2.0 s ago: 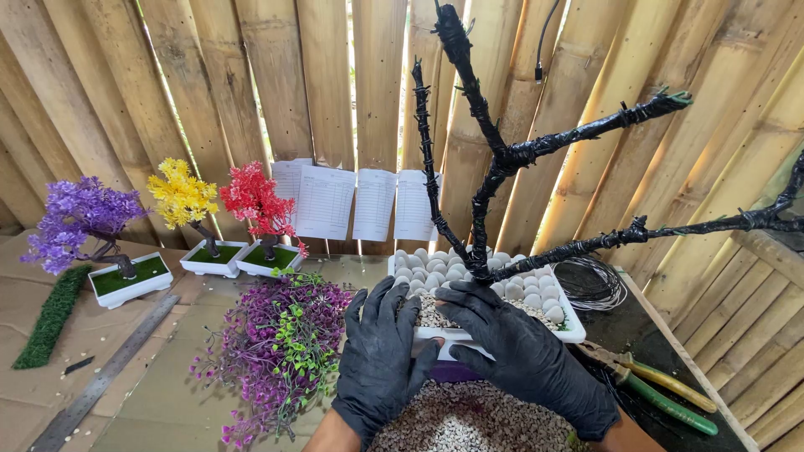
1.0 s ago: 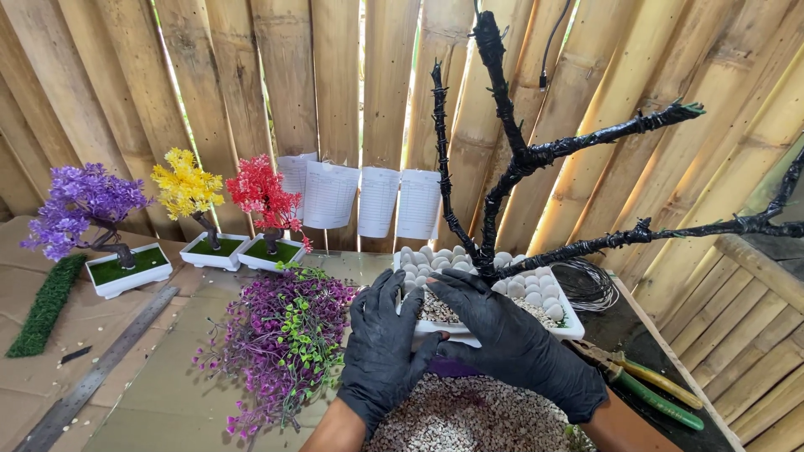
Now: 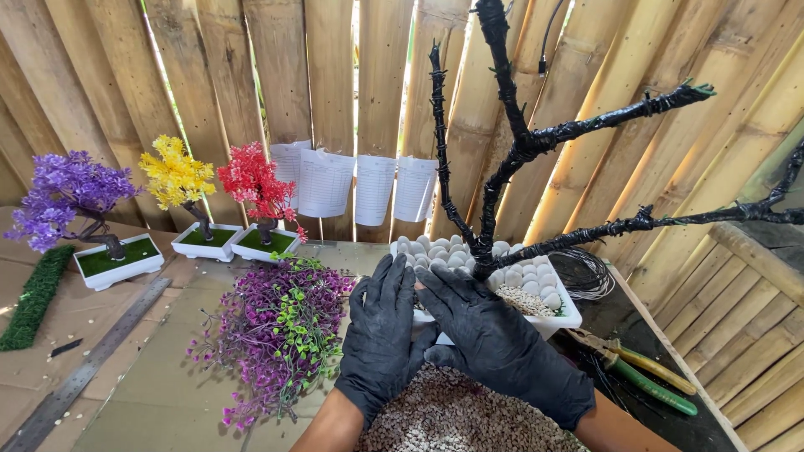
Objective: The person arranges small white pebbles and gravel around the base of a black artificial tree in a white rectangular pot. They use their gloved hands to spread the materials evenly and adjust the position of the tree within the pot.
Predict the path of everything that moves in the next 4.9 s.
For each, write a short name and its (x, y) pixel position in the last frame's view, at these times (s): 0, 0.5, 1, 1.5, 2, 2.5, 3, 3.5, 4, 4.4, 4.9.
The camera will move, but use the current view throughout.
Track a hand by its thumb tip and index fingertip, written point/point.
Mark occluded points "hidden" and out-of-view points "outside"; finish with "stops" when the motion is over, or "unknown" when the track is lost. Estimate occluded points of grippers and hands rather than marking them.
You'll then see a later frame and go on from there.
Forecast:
right hand: (421, 355)/(418, 288) (433, 350)/(433, 282) (442, 352)/(438, 292) (467, 350)/(468, 289) (432, 352)/(430, 291) (428, 345)/(429, 277) (429, 349)/(430, 280) (429, 337)/(431, 282) stops

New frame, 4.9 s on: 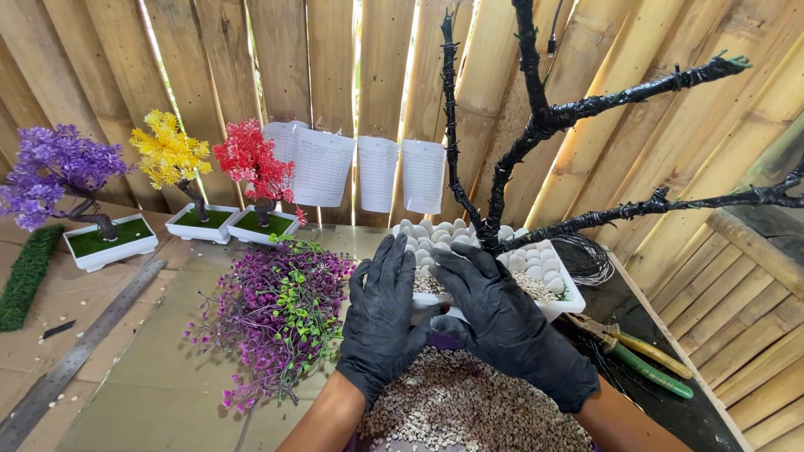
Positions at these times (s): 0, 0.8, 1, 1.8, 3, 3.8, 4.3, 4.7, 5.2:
left hand: (443, 312)/(413, 254) (434, 310)/(398, 244) (441, 308)/(396, 247) (441, 307)/(436, 262) (441, 308)/(432, 263) (446, 310)/(428, 258) (441, 313)/(438, 264) (441, 315)/(431, 264) (444, 310)/(437, 271)
right hand: (432, 323)/(432, 268) (428, 338)/(426, 289) (426, 337)/(422, 277) (476, 329)/(472, 279) (451, 324)/(449, 275) (446, 337)/(446, 266) (439, 331)/(436, 265) (441, 320)/(443, 258) (443, 336)/(446, 270)

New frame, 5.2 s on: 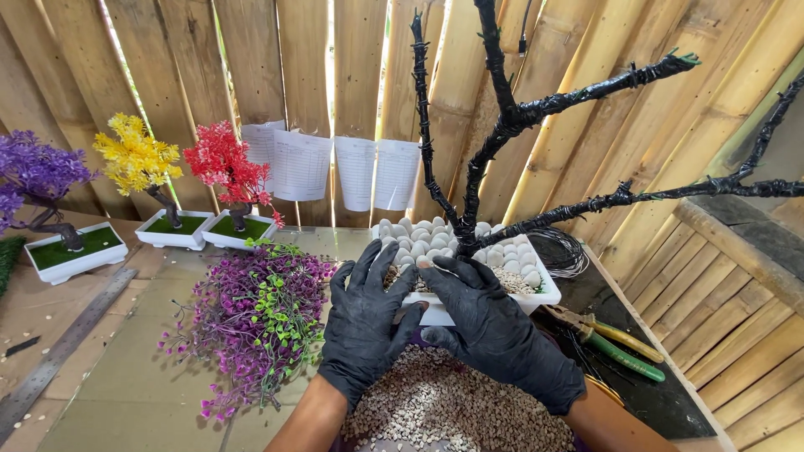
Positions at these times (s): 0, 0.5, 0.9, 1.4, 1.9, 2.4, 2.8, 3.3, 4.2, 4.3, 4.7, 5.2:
handful of small gravel: hidden hidden hidden hidden hidden hidden hidden (439, 405) (415, 277) (417, 278) (443, 274) (527, 273)
right hand: (422, 332)/(424, 267) (421, 335)/(414, 281) (423, 339)/(416, 286) (444, 334)/(439, 277) (443, 340)/(442, 282) (428, 339)/(422, 281) (438, 378)/(433, 332) (430, 405)/(447, 401) (413, 258)/(427, 264) (418, 262)/(427, 271) (447, 268)/(453, 267) (530, 238)/(537, 250)

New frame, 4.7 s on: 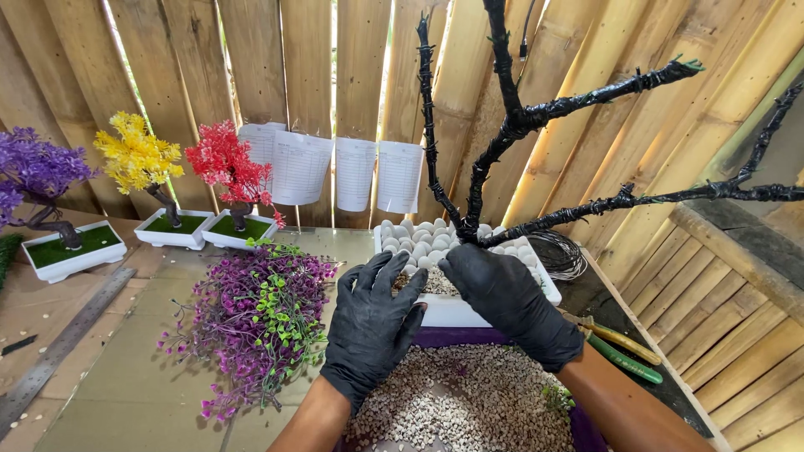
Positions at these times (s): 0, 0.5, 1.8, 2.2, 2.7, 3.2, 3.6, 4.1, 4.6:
handful of small gravel: (443, 276) (527, 276) hidden hidden hidden hidden hidden hidden hidden
left hand: (419, 307)/(425, 274) (420, 307)/(421, 273) (419, 309)/(426, 272) (418, 311)/(431, 278) (406, 324)/(436, 279) (411, 316)/(433, 278) (410, 317)/(435, 279) (421, 316)/(441, 286) (444, 334)/(451, 286)
right hand: (447, 270)/(454, 270) (530, 241)/(537, 253) (549, 228)/(535, 212) (486, 316)/(492, 262) (478, 326)/(477, 278) (446, 333)/(447, 276) (464, 332)/(470, 274) (539, 394)/(529, 364) (535, 388)/(528, 363)

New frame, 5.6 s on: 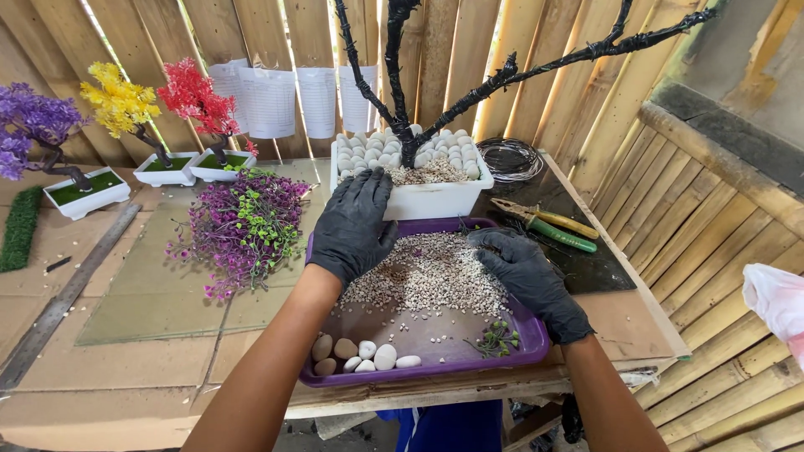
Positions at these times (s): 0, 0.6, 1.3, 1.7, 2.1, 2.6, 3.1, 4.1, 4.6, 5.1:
handful of small gravel: hidden hidden hidden hidden hidden hidden hidden (332, 279) (373, 286) (486, 152)
left hand: (393, 226)/(389, 176) (393, 227)/(388, 174) (392, 219)/(385, 174) (390, 223)/(383, 174) (393, 219)/(390, 174) (389, 212)/(398, 176) (388, 200)/(395, 161) (365, 188)/(383, 158) (365, 191)/(379, 159) (364, 191)/(376, 157)
right hand: (476, 253)/(470, 241) (472, 253)/(467, 240) (475, 246)/(471, 223) (475, 246)/(473, 223) (474, 251)/(471, 230) (474, 253)/(469, 232) (475, 248)/(469, 227) (335, 302)/(316, 268) (375, 287)/(380, 288) (489, 123)/(489, 146)

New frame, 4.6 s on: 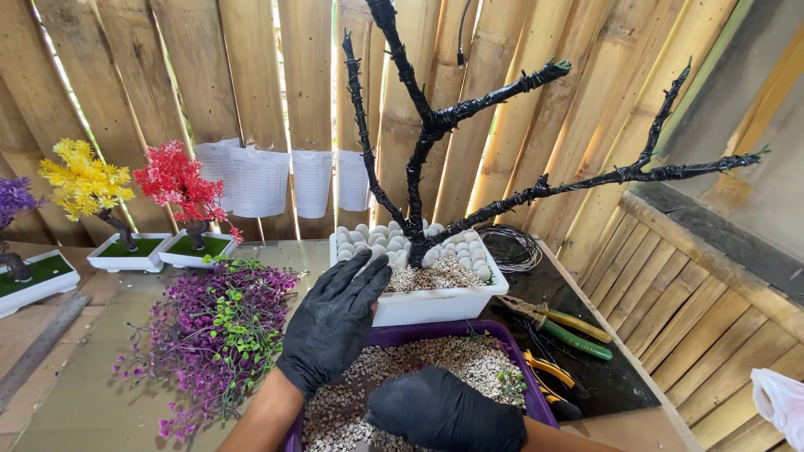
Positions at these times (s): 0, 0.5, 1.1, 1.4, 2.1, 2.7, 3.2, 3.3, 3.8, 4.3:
handful of small gravel: (374, 412) (497, 257) (484, 248) (481, 248) (476, 249) hidden hidden hidden hidden hidden
right hand: (377, 415)/(383, 414) (501, 228)/(499, 250) (477, 221)/(477, 213) (488, 217)/(477, 215) (484, 220)/(469, 218) (473, 216)/(463, 218) (485, 244)/(474, 230) (483, 262)/(472, 241) (473, 300)/(474, 258) (466, 305)/(475, 252)

